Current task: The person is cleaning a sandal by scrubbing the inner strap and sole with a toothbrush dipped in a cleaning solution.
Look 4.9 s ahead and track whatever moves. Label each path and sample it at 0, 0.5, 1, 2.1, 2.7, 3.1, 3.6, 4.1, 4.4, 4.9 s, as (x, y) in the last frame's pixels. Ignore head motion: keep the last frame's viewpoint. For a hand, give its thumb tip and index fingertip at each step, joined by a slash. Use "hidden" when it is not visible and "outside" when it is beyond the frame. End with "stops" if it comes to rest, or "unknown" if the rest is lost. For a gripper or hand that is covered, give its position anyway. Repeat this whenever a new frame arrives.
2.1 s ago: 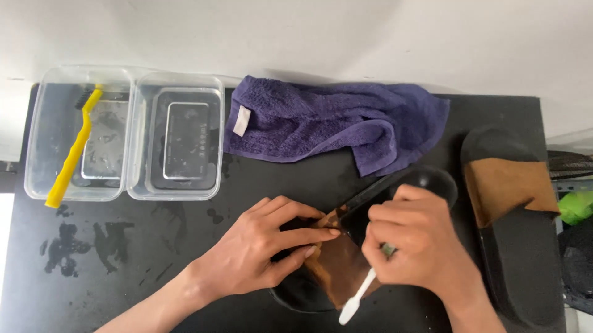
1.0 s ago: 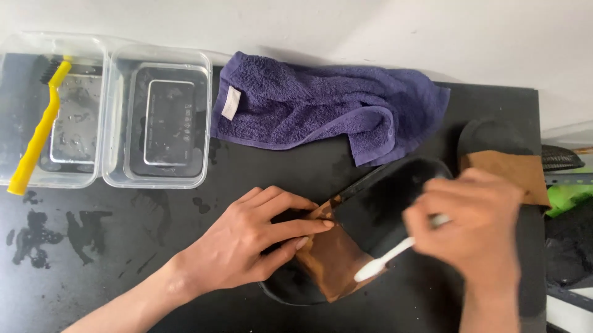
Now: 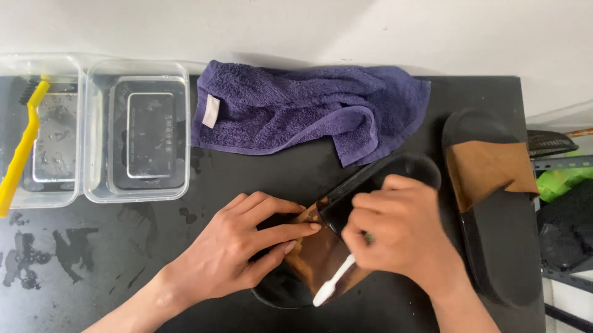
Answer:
white and green toothbrush: (351, 260) (353, 257) (358, 249) (345, 260) (362, 229) (354, 237) (337, 253) (346, 246) (334, 260) (343, 253)
left hand: (292, 240)/(317, 229) (294, 240)/(319, 229) (294, 242)/(317, 228) (293, 242)/(317, 230) (294, 245)/(308, 216) stops
right hand: (365, 210)/(377, 238) (364, 208)/(373, 236) (371, 203)/(382, 232) (337, 208)/(362, 239) (380, 180)/(386, 212) (362, 188)/(372, 219) (348, 198)/(361, 234) (361, 196)/(366, 228) (347, 204)/(359, 240) (356, 198)/(365, 232)

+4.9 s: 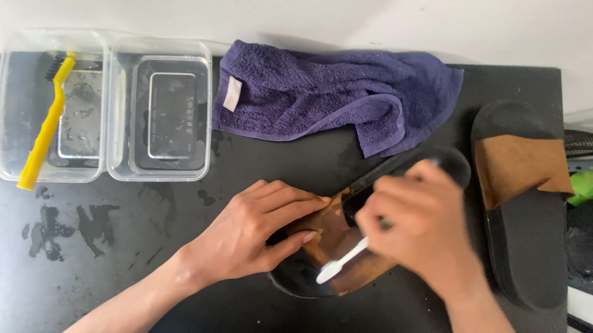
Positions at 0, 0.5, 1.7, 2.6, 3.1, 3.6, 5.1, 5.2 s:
white and green toothbrush: (362, 244) (378, 236) (434, 211) (422, 227) (431, 239) (432, 235) (131, 108) (129, 122)
black slide sandal with brown strap: (357, 222) (364, 223) (357, 240) (339, 234) (331, 235) (322, 240) hidden (319, 180)
left hand: (315, 235)/(326, 204) (314, 236)/(327, 205) (342, 276)/(318, 255) (358, 319)/(295, 317) (358, 313)/(319, 269) (335, 299)/(350, 245) unknown
right hand: (378, 189)/(387, 224) (396, 188)/(396, 221) (480, 164)/(478, 205) (459, 169)/(459, 219) (488, 182)/(474, 235) (483, 180)/(471, 235) (157, 132)/(163, 126) (178, 138)/(145, 124)

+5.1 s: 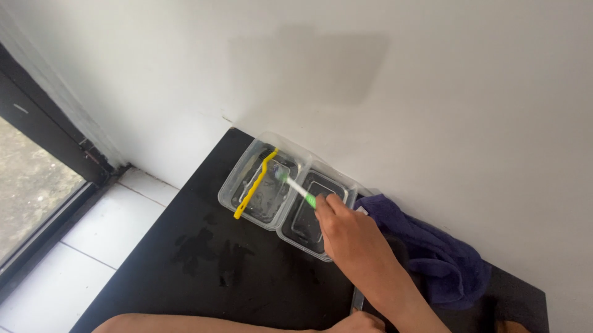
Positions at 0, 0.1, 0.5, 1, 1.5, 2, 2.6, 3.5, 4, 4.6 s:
white and green toothbrush: (309, 198) (305, 205) (370, 254) (459, 326) outside outside outside outside outside outside
black slide sandal with brown strap: hidden (379, 298) (371, 305) (407, 316) (409, 325) outside outside outside stops
right hand: (319, 218)/(322, 216) (332, 228)/(316, 211) (379, 263)/(367, 262) (469, 321)/(458, 331) (449, 330)/outside (461, 332)/outside outside outside outside (470, 322)/outside

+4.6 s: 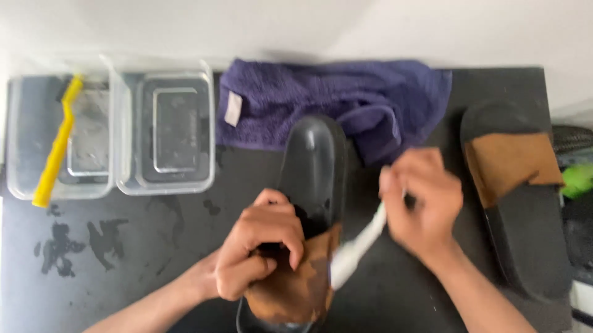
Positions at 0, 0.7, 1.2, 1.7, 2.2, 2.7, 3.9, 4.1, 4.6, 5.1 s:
white and green toothbrush: (379, 220) (367, 264) (374, 249) (382, 237) (379, 248) (365, 250) (388, 227) (387, 212) (395, 232) (353, 252)
left hand: (266, 273)/(286, 270) (270, 273)/(294, 277) (269, 274)/(291, 274) (262, 271)/(284, 271) (269, 273)/(301, 267) (275, 273)/(310, 260) (274, 274)/(317, 261) (275, 275)/(316, 263) (275, 275)/(315, 261) (265, 274)/(304, 267)
right hand: (384, 172)/(394, 208) (376, 209)/(391, 237) (380, 199)/(387, 226) (393, 187)/(388, 216) (392, 199)/(398, 230) (381, 198)/(393, 225) (409, 186)/(415, 215) (417, 175)/(416, 203) (401, 183)/(408, 211) (361, 204)/(374, 229)

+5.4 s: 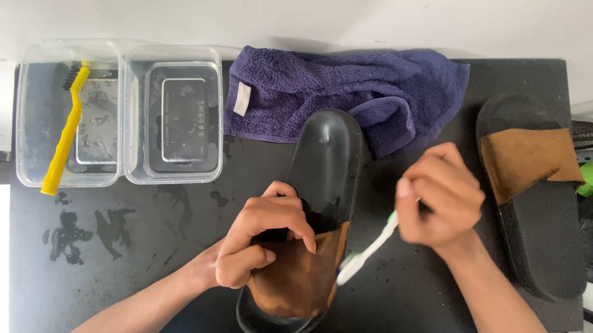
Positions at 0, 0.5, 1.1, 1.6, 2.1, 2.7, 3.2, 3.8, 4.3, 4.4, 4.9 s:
white and green toothbrush: (391, 223) (374, 243) (371, 228) (376, 222) (387, 203) (390, 208) (395, 235) (381, 245) (362, 242) (384, 214) (414, 202)
left hand: (268, 263)/(307, 257) (269, 267)/(309, 256) (267, 267)/(309, 258) (263, 269)/(309, 258) (263, 271)/(309, 259) (261, 272)/(317, 254) (292, 254)/(333, 250) (326, 271)/(337, 256) (312, 261)/(347, 233) (315, 258)/(347, 233) (318, 253)/(346, 226)
right hand: (399, 180)/(412, 208) (377, 197)/(395, 219) (376, 178)/(389, 206) (382, 170)/(392, 198) (396, 159)/(403, 189) (395, 165)/(404, 198) (404, 186)/(419, 216) (392, 197)/(405, 221) (385, 201)/(395, 221) (415, 177)/(412, 204) (442, 168)/(437, 197)

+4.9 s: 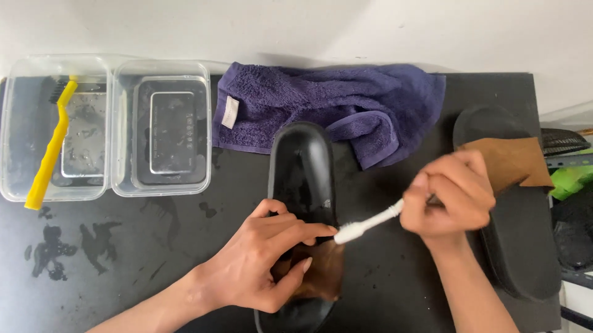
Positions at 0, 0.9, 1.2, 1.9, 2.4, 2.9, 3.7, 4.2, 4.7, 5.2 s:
white and green toothbrush: (396, 209) (401, 219) (396, 198) (393, 194) (385, 223) (371, 210) (377, 210) (395, 216) (382, 245) (386, 209)
left hand: (304, 261)/(331, 234) (308, 271)/(332, 232) (323, 279)/(332, 237) (320, 268)/(317, 255) (320, 269)/(319, 255) (306, 283)/(318, 255) (281, 278)/(306, 267) (285, 281)/(334, 231) (290, 272)/(324, 242) (289, 271)/(330, 238)
right hand: (420, 177)/(417, 204) (427, 178)/(415, 199) (425, 161)/(422, 187) (426, 163)/(421, 187) (407, 177)/(409, 204) (401, 177)/(402, 203) (412, 178)/(410, 208) (425, 184)/(422, 208) (407, 194)/(411, 223) (426, 183)/(420, 211)

